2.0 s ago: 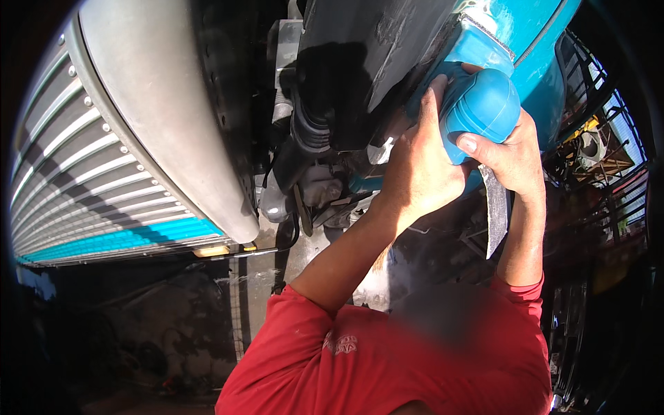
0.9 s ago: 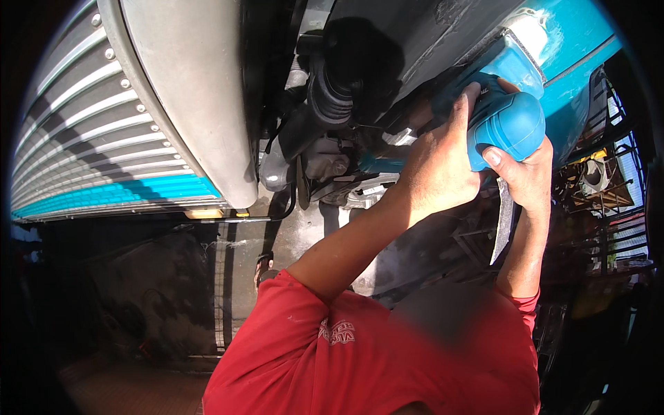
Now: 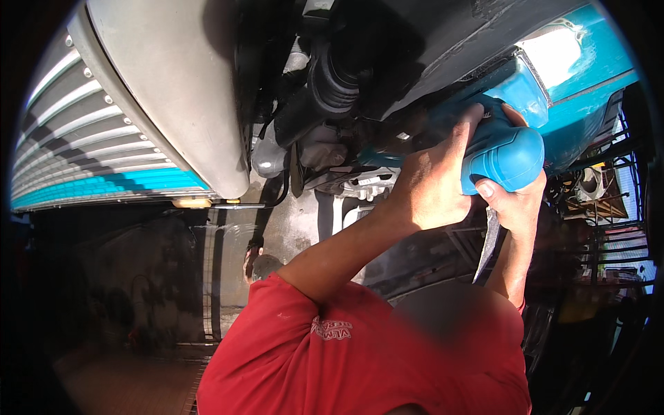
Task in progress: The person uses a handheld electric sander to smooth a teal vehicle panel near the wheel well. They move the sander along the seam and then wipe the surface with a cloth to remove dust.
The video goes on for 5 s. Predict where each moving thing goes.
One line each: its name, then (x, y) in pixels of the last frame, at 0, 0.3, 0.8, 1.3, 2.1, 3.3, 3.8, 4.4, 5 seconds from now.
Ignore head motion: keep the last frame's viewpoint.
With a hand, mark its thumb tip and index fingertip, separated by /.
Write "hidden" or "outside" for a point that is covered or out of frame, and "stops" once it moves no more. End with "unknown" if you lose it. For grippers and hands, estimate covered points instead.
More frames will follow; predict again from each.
blue electric sander: (495, 130) (468, 142) (489, 137) (495, 127) (538, 106) (550, 102) (466, 140) (483, 135) (556, 102)
loose gray sandpaper sheet: (489, 242) (463, 245) (478, 244) (487, 244) (538, 244) (554, 242) (459, 249) (473, 247) (560, 242)
left hand: (460, 188)/(470, 105) (435, 196)/(443, 122) (447, 194)/(458, 116) (465, 188)/(470, 100) (514, 175)/(513, 80) (515, 174)/(517, 75) (430, 190)/(440, 114) (443, 188)/(454, 107) (520, 168)/(520, 76)
right hand: (472, 182)/(502, 108) (441, 194)/(470, 127) (460, 190)/(486, 120) (469, 182)/(498, 106) (529, 156)/(539, 84) (547, 155)/(556, 81) (431, 189)/(460, 119) (448, 185)/(479, 114) (552, 148)/(559, 81)

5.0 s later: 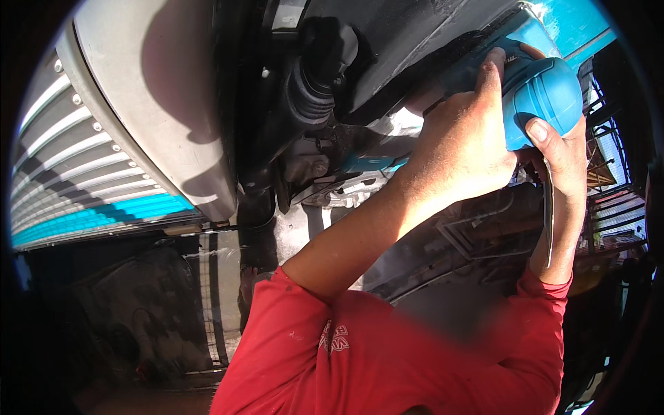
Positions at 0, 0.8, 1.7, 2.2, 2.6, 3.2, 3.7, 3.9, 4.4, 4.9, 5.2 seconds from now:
blue electric sander: (523, 81) (457, 124) (439, 148) (552, 96) (504, 116) (541, 90) (462, 134) (487, 112) (529, 95) (493, 112) (548, 86)
loose gray sandpaper sheet: (548, 213) (471, 230) (455, 235) (571, 204) (530, 215) (568, 199) (494, 227) (520, 219) (558, 206) (528, 215) (574, 197)
left hand: (498, 150)/(486, 63) (437, 182)/(426, 104) (430, 193)/(413, 131) (532, 159)/(525, 74) (491, 173)/(488, 104) (521, 151)/(516, 63) (460, 184)/(434, 113) (474, 172)/(456, 96) (511, 153)/(505, 71) (484, 170)/(466, 96) (529, 147)/(532, 64)
right hand: (524, 125)/(524, 61) (437, 184)/(454, 108) (421, 204)/(430, 129) (567, 152)/(549, 75) (504, 184)/(503, 107) (548, 152)/(536, 69) (457, 193)/(450, 123) (480, 181)/(471, 105) (534, 158)/(518, 77) (491, 179)/(482, 104) (546, 142)/(530, 64)

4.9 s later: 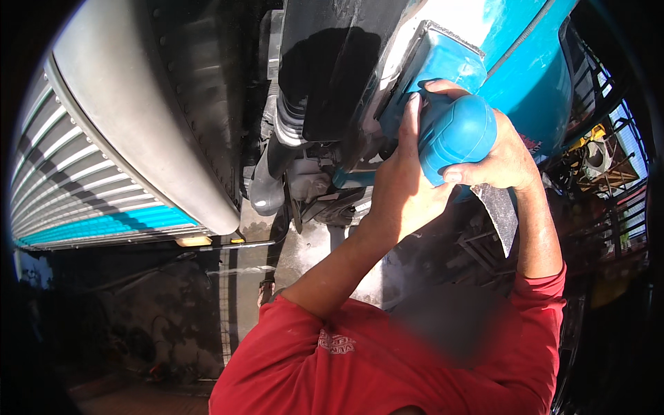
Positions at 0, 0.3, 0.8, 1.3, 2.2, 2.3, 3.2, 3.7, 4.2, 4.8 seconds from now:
blue electric sander: (444, 104) (493, 55) (400, 140) (488, 60) (400, 158) (402, 154) (369, 118) (390, 202) (463, 261) (466, 257)
loose gray sandpaper sheet: (501, 216) (556, 184) (447, 232) (551, 184) (438, 237) (440, 234) (394, 220) (370, 286) (406, 359) outside
left hand: (452, 171)/(408, 93) (495, 135)/(457, 33) (407, 187)/(368, 125) (489, 136)/(438, 34) (408, 200)/(374, 143) (410, 198)/(375, 142) (371, 174)/(337, 137) (356, 248)/(347, 214) (449, 281)/(451, 256) (469, 264)/(461, 257)
right hand: (446, 178)/(432, 98) (499, 121)/(475, 39) (394, 202)/(388, 135) (501, 115)/(483, 45) (397, 208)/(391, 141) (399, 207)/(394, 139) (354, 198)/(357, 128) (359, 261)/(382, 214) (430, 334)/(430, 321) (401, 405)/(388, 411)

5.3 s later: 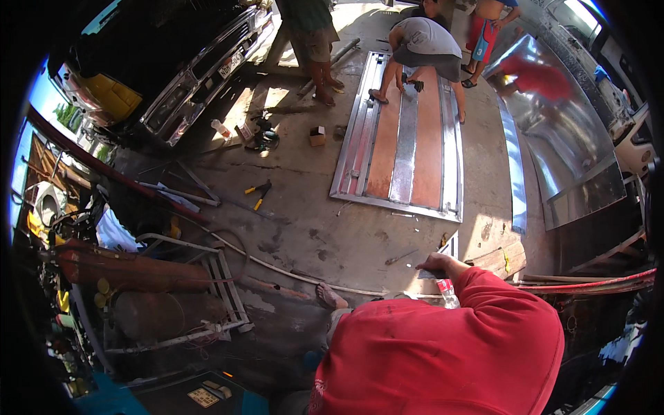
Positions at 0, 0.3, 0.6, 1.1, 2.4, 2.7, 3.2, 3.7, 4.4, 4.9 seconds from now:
blue electric sander: (312, 360) (284, 334) (258, 306) (256, 253) hidden (251, 221) (259, 239) (261, 246) (258, 212) (249, 209)
loose gray sandpaper sheet: (428, 274) (419, 284) (393, 258) (368, 164) (272, 46) (284, 40) (319, 63) (345, 141) (370, 224) (355, 244)
left hand: (326, 352)/(316, 357) (290, 332)/(279, 332) (265, 304)/(253, 305) (267, 244)/(250, 247) (258, 222)/(247, 219) (260, 230)/(248, 227) (267, 241)/(255, 241) (275, 236)/(263, 235) (272, 211)/(264, 206) (263, 211)/(257, 206)
right hand: (414, 270)/(427, 270) (402, 276)/(417, 277) (374, 245)/(387, 251) (349, 149)/(356, 156) (236, 40)/(234, 46) (249, 41)/(252, 47) (295, 42)/(287, 53) (368, 214)/(373, 214) (365, 207)/(371, 216) (353, 226)/(360, 237)

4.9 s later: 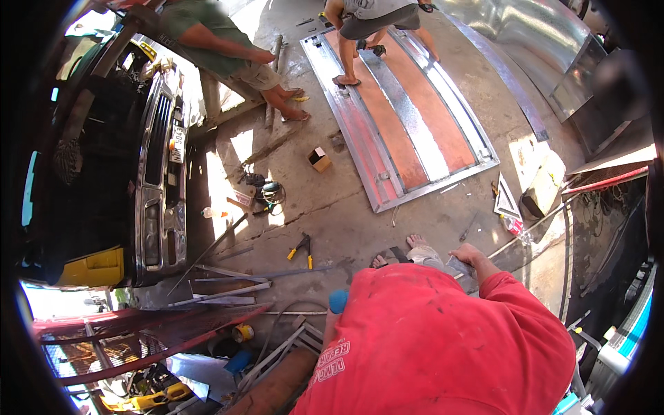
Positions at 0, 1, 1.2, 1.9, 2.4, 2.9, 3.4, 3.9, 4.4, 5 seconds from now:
blue electric sander: (338, 301) (344, 298) (344, 296) (344, 296) (342, 296) (343, 302) (354, 318) (410, 331) (426, 345) (469, 383)
loose gray sandpaper sheet: (460, 267) (456, 251) (456, 252) (451, 249) (449, 252) (439, 225) (428, 199) (398, 203) (392, 267) (375, 366)
left hand: (356, 296)/(341, 290) (358, 296)/(346, 293) (358, 293)/(346, 291) (358, 290)/(347, 288) (353, 290)/(343, 289) (354, 306)/(340, 304) (364, 315)/(350, 325) (416, 325)/(407, 338) (425, 337)/(429, 352) (500, 368)/(472, 378)
right hand: (449, 253)/(458, 256) (440, 242)/(449, 241) (441, 242)/(450, 243) (435, 239)/(447, 238) (432, 234)/(445, 244) (427, 238)/(436, 237) (413, 192)/(428, 203) (377, 213)/(394, 212) (343, 266)/(354, 255) (399, 397)/(410, 384)

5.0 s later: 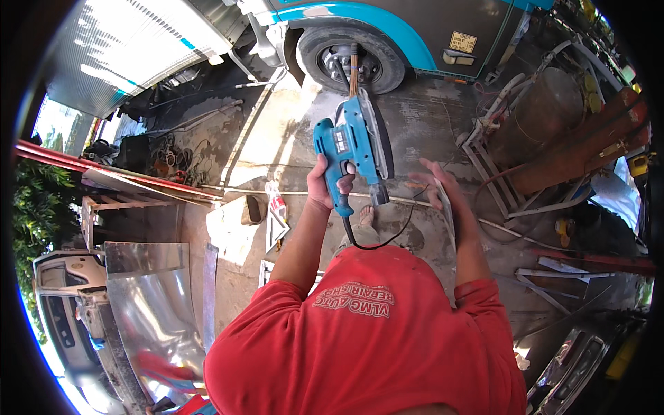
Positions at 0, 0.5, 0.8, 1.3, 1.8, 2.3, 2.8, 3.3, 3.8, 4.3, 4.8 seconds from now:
blue electric sander: (355, 148) (293, 123) (285, 138) (273, 141) (298, 197) (282, 211) (306, 204) (333, 182) (352, 148) (352, 146) (356, 132)
loose gray sandpaper sheet: (447, 213) (315, 179) (331, 156) (365, 123) (387, 103) (321, 154) (334, 154) hidden hidden hidden hidden
left hand: (314, 154)/(350, 152) (272, 136)/(313, 123) (268, 152)/(289, 144) (271, 149)/(276, 148) (289, 189)/(293, 199) (284, 198)/(288, 217) (310, 192)/(317, 213) (348, 223)/(340, 234) (492, 246)/(494, 249) (414, 253)/(414, 265) (388, 230)/(390, 237)
right hand: (437, 164)/(422, 162) (281, 145)/(311, 125) (294, 134)/(308, 136) (412, 153)/(421, 168) (356, 100)/(364, 111) (300, 187)/(311, 187) (338, 180)/(339, 186) (349, 168)/(354, 165) (357, 192)/(361, 189) (349, 182)/(353, 182) (346, 159)/(350, 160)

